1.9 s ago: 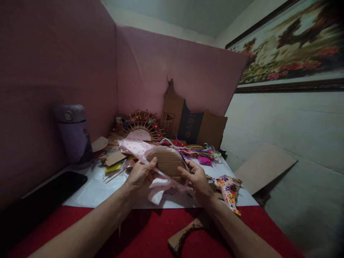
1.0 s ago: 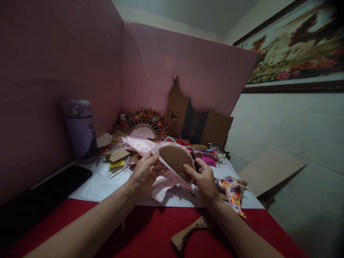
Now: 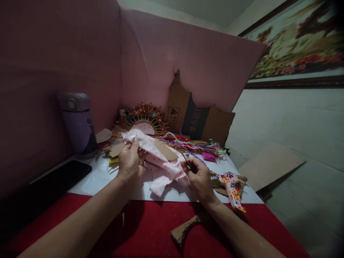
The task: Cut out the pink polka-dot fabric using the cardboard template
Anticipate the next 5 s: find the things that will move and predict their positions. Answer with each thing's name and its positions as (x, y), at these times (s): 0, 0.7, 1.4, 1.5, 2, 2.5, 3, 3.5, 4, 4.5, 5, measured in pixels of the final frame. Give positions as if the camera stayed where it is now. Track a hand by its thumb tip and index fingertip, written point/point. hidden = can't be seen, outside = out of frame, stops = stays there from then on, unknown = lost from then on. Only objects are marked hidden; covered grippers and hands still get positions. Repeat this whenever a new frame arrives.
pink polka-dot fabric: (156, 161) (163, 155) (172, 166) (173, 165) (173, 161) (167, 165) (164, 161) (165, 161) (167, 162) (173, 173) (173, 171)
black thread snips: (190, 165) (180, 175) (195, 158) (195, 158) (198, 157) (190, 160) (189, 162) (190, 162) (191, 161) (196, 158) (200, 156)
left hand: (138, 140)/(140, 138) (172, 156)/(169, 159) (172, 151)/(173, 151) (172, 152)/(176, 154) (178, 163)/(181, 162) (175, 160)/(171, 155) (168, 151)/(163, 147) (169, 156)/(165, 147) (175, 165)/(174, 157) (181, 191)/(185, 180) (181, 182)/(182, 175)
right hand: (183, 163)/(185, 169) (178, 178)/(177, 171) (185, 164)/(184, 165) (187, 163)/(185, 162) (191, 163)/(189, 160) (187, 158)/(180, 166) (178, 167)/(182, 171) (180, 165)/(183, 170) (189, 158)/(184, 168) (186, 160)/(188, 164) (191, 156)/(194, 163)

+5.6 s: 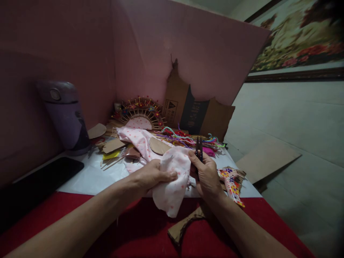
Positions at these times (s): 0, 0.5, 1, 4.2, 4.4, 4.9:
pink polka-dot fabric: (169, 166) (171, 168) (172, 171) hidden hidden (150, 157)
black thread snips: (199, 150) (200, 150) (198, 150) (174, 182) (170, 187) (171, 185)
left hand: (183, 176)/(181, 176) (166, 183)/(173, 176) (177, 166)/(178, 166) unknown
right hand: (189, 151)/(192, 156) (189, 151)/(192, 155) (188, 152)/(193, 158) (172, 164)/(168, 189) (170, 170)/(164, 197) (162, 201)/(172, 198)

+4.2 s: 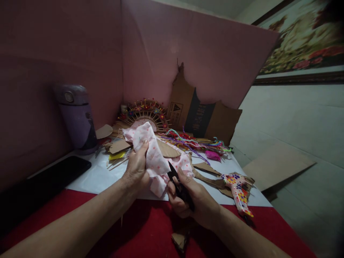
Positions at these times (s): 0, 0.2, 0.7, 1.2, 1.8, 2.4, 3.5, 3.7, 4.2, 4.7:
black thread snips: (179, 185) (175, 190) (177, 188) (181, 182) (182, 181) (179, 188) (173, 202) (170, 210) (174, 199) (187, 169)
right hand: (178, 167)/(173, 192) (175, 172)/(169, 199) (168, 204)/(177, 202) (166, 194)/(177, 193) (169, 185)/(177, 192) (165, 191)/(175, 200) (170, 209)/(170, 211) (174, 214)/(166, 214) (170, 204)/(170, 206) (177, 170)/(185, 181)

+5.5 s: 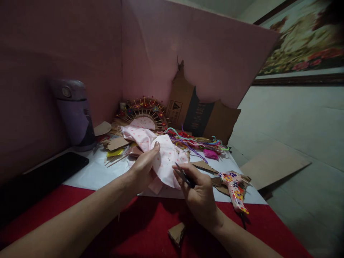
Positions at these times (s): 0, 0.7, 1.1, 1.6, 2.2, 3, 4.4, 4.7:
black thread snips: (185, 176) (186, 171) (182, 175) (180, 178) (179, 182) (178, 182) (186, 174) (178, 179)
left hand: (163, 145)/(172, 149) (177, 156)/(185, 164) (172, 148)/(193, 168) (171, 147)/(196, 173) (171, 149)/(192, 176) (173, 150)/(192, 178) (175, 149)/(191, 178) (172, 148)/(187, 179)
right hand: (177, 177)/(173, 173) (177, 170)/(173, 172) (173, 176)/(170, 174) (173, 179)/(171, 178) (177, 184)/(170, 177) (176, 185)/(170, 177) (177, 175)/(173, 173) (171, 180)/(170, 180)

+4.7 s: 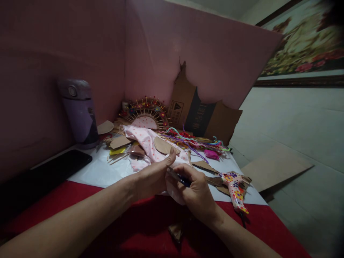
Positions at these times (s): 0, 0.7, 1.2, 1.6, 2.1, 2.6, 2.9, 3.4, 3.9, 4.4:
pink polka-dot fabric: (164, 156) (164, 156) (164, 156) (165, 157) (167, 157) (167, 156) (167, 156) (168, 158) (169, 159) (173, 163)
black thread snips: (179, 177) (177, 181) (176, 187) (175, 190) (174, 193) (173, 194) (174, 194) (173, 194) (173, 195) (191, 166)
left hand: (174, 147)/(188, 177) (174, 149)/(188, 178) (171, 147)/(192, 174) (172, 149)/(189, 174) (178, 151)/(192, 177) (178, 151)/(188, 178) (179, 151)/(191, 178) (181, 155)/(191, 181) (187, 161)/(193, 177) (173, 148)/(190, 165)
right hand: (172, 178)/(171, 178) (173, 183)/(171, 181) (175, 188)/(168, 183) (175, 190)/(168, 187) (177, 193)/(169, 188) (178, 194)/(168, 188) (177, 194)/(168, 189) (176, 195)/(168, 190) (172, 194)/(168, 190) (181, 168)/(185, 174)

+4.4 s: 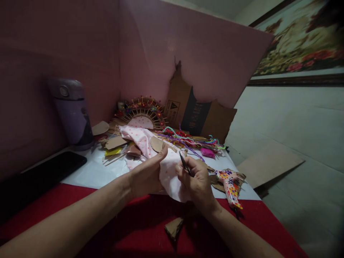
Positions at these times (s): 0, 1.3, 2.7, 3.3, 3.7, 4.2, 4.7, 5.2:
black thread snips: (185, 165) (179, 167) (200, 147) (203, 147) (202, 147) (205, 140) (220, 192) (195, 159)
left hand: (168, 147)/(185, 164) (167, 143)/(184, 162) (152, 154)/(154, 145) (164, 158)/(160, 153) (162, 160)/(160, 154) (165, 156)/(162, 146) (160, 168)/(153, 162) (160, 167)/(157, 163)
right hand: (176, 167)/(180, 173) (170, 170)/(171, 174) (192, 151)/(193, 156) (195, 151)/(195, 155) (195, 149)/(194, 154) (199, 147)/(203, 153) (222, 177)/(209, 199) (195, 168)/(196, 167)

